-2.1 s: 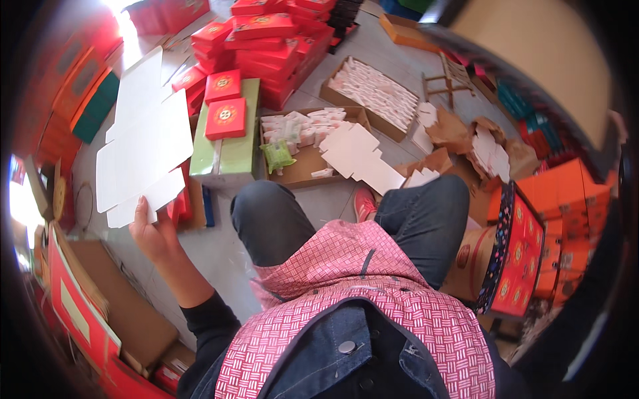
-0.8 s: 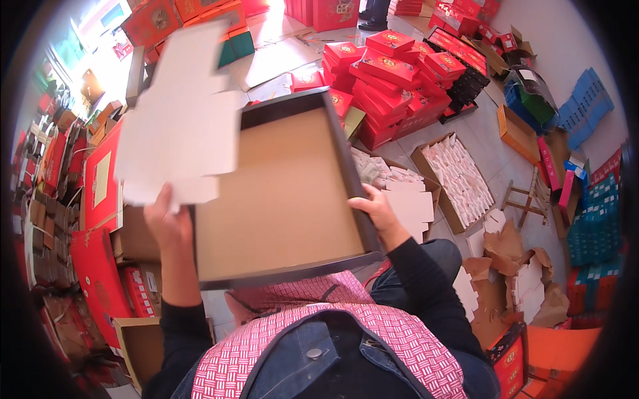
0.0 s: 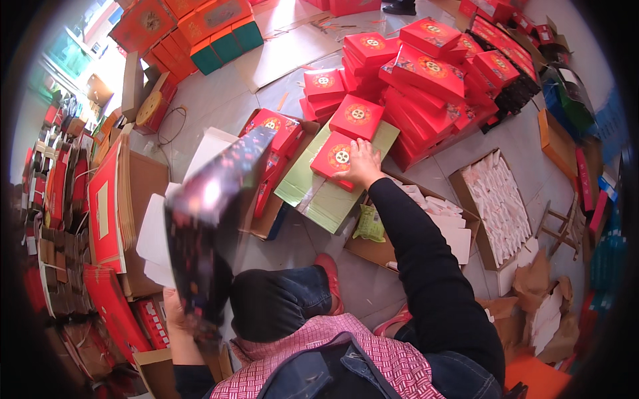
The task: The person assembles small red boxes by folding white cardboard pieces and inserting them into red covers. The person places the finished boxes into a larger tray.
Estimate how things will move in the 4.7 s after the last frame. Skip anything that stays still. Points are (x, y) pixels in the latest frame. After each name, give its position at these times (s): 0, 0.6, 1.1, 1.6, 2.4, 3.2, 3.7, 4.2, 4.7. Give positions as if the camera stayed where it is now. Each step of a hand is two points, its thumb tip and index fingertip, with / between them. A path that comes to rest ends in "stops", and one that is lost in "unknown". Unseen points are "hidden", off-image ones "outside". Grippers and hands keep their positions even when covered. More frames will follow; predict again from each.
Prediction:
large dark cardboard tray: (212, 224) (265, 203) (278, 230) (311, 201) (294, 205) stops
small red box with gold emblem: (338, 160) (359, 156) (379, 170) (506, 180) (391, 204) (350, 209) (320, 159) (348, 124) (348, 124)
small red box with gold emblem: (356, 118) (356, 118) (356, 118) (356, 118) (356, 118) (356, 118) (356, 118) (359, 112) (370, 126)
red and white cardboard box blank: (165, 229) (249, 210) (267, 202) (258, 145) (163, 182) (232, 198) (235, 198) (230, 200) (219, 198)
left hand: (182, 281)/(184, 272) (243, 294)/(244, 280) (257, 292)/(259, 277) (246, 212)/(247, 193) (175, 226)/(174, 215) (225, 232)/(227, 223) (225, 233)/(225, 225) (220, 235)/(221, 228) (209, 231)/(209, 224)
right hand: (337, 177)/(355, 141) (362, 167)/(368, 169) (382, 186)/(382, 183) (525, 189)/(517, 173) (411, 197)/(409, 181) (347, 193)/(336, 165) (329, 182)/(317, 160) (347, 108)/(385, 98) (385, 146)/(401, 128)

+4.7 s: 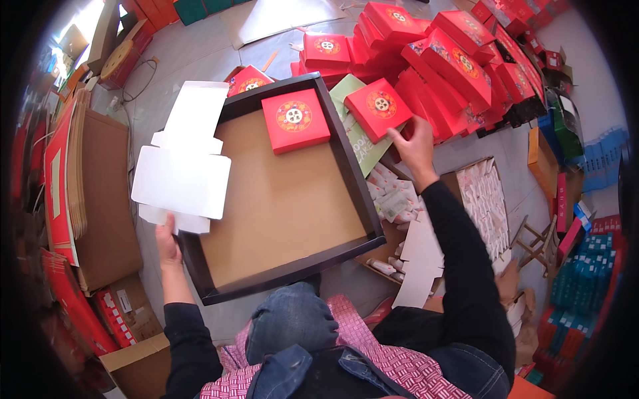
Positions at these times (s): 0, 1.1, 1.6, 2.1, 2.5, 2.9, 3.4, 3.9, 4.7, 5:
small red box with gold emblem: (378, 109) (375, 108) (378, 172) (380, 168) (372, 153) (391, 142) (413, 219) stops
red and white cardboard box blank: (184, 170) (172, 175) (170, 166) (232, 143) (244, 142) (250, 144) (304, 273) (375, 383) (390, 331) (418, 340)
left hand: (170, 210)/(170, 200) (156, 217)/(156, 206) (155, 205)/(156, 195) (218, 183)/(218, 172) (232, 182)/(232, 172) (234, 185)/(234, 173) (261, 330)/(256, 293) (322, 398)/outside (410, 376)/(413, 368) (373, 374)/(406, 372)
right hand: (391, 135)/(412, 119) (360, 127)/(382, 81) (396, 164)/(394, 161) (397, 152)/(393, 154) (344, 183)/(340, 155) (351, 152)/(348, 132) unknown

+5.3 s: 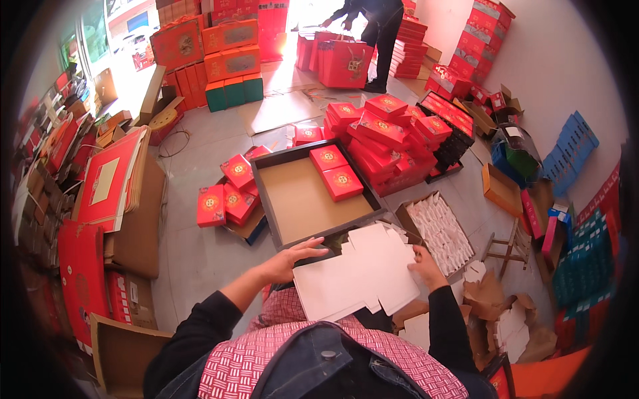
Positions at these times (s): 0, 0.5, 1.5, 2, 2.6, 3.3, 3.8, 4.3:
red and white cardboard box blank: (364, 271) (357, 278) (345, 285) (345, 286) (344, 281) (344, 281) (340, 287) (345, 286)
left hand: (310, 278)/(327, 255) (326, 300)/(340, 298) (324, 293)/(328, 294) (327, 295)/(329, 295) (331, 296)/(337, 278) (336, 315)/(340, 307) (336, 302)/(337, 294) (341, 298)/(340, 290)
right hand: (407, 266)/(407, 254) (375, 259)/(386, 258) (368, 262)/(374, 242) (359, 253)/(362, 235) (356, 295)/(354, 275) (359, 236)/(356, 224) (367, 257)/(368, 254) (363, 259)/(362, 259)

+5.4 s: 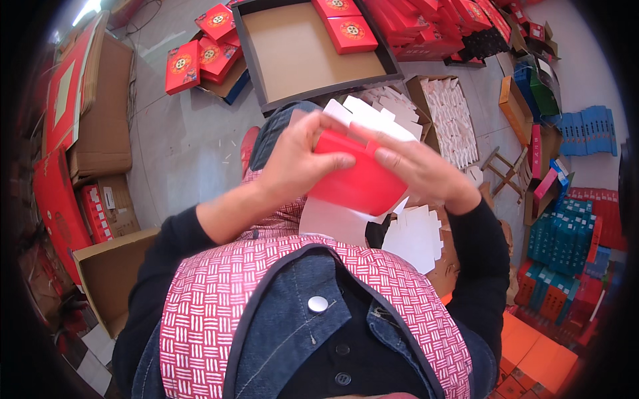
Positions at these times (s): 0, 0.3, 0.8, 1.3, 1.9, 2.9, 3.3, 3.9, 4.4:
red and white cardboard box blank: (354, 175) (375, 151) (337, 157) (334, 150) (354, 188) (350, 190) (339, 191) stops
left hand: (350, 158)/(345, 126) (376, 125)/(371, 90) (282, 138)/(279, 109) (252, 128)/(248, 107) (312, 192)/(322, 160) (342, 195)/(346, 169) (326, 193)/(324, 167) (328, 185)/(325, 171) (330, 182)/(326, 173)
right hand: (380, 151)/(359, 129) (408, 106)/(389, 107) (411, 101)/(380, 117) (396, 175)/(368, 160) (436, 141)/(399, 151) (379, 173)/(358, 148) (372, 186)/(353, 157) (368, 190)/(352, 160) (368, 187)/(356, 162)

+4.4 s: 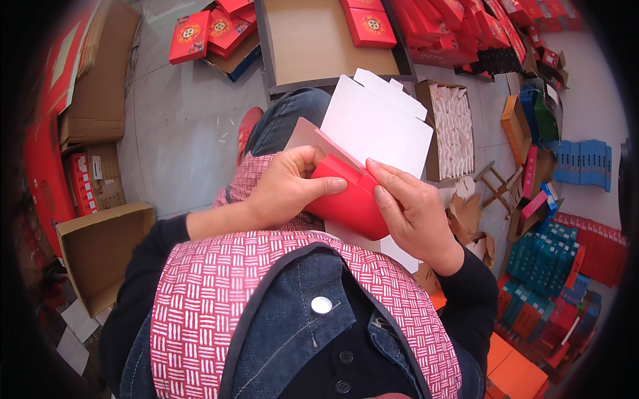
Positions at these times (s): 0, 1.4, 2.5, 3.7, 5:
red and white cardboard box blank: (347, 192) (347, 187) (342, 191) (342, 144) (346, 166)
left hand: (343, 182)/(339, 171) (340, 172)/(345, 171) (339, 173)/(344, 172) (337, 129)/(326, 79) (332, 124)/(339, 103)
right hand: (381, 192)/(372, 165) (386, 187)/(372, 161) (382, 215)/(363, 176) (386, 139)/(388, 115) (361, 125)/(352, 109)

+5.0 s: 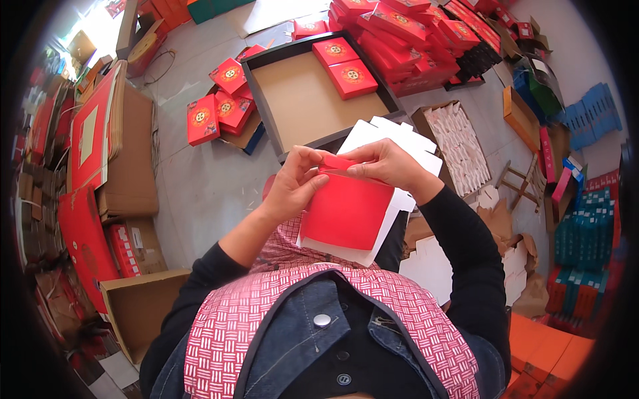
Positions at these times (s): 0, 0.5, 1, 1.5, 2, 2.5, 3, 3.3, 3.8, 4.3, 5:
red and white cardboard box blank: (344, 207) (343, 209) (347, 208) (341, 206) (335, 210) (331, 209) (325, 200) (293, 151) (307, 157) (312, 163) (350, 161)
flat white cardboard box blank: hidden hidden hidden hidden hidden hidden hidden (402, 176) (430, 195) (439, 194) (439, 194)
left hand: (324, 176)/(326, 157) (327, 178)/(331, 159) (322, 175)/(327, 167) (313, 170)/(317, 166) (327, 182)/(326, 172) (325, 182)/(321, 173) (324, 174)/(314, 163) (265, 132)/(279, 134) (278, 137)/(290, 140) (279, 138)/(294, 141) (310, 139)/(331, 148)
right hand: (349, 171)/(340, 160) (350, 171)/(341, 162) (380, 174)/(371, 165) (384, 177)/(376, 166) (377, 183)/(375, 182) (363, 186)/(362, 171) (432, 177)/(428, 170) (389, 212)/(392, 215) (417, 230)/(423, 230) (387, 174)/(389, 175) (490, 182)/(495, 181)

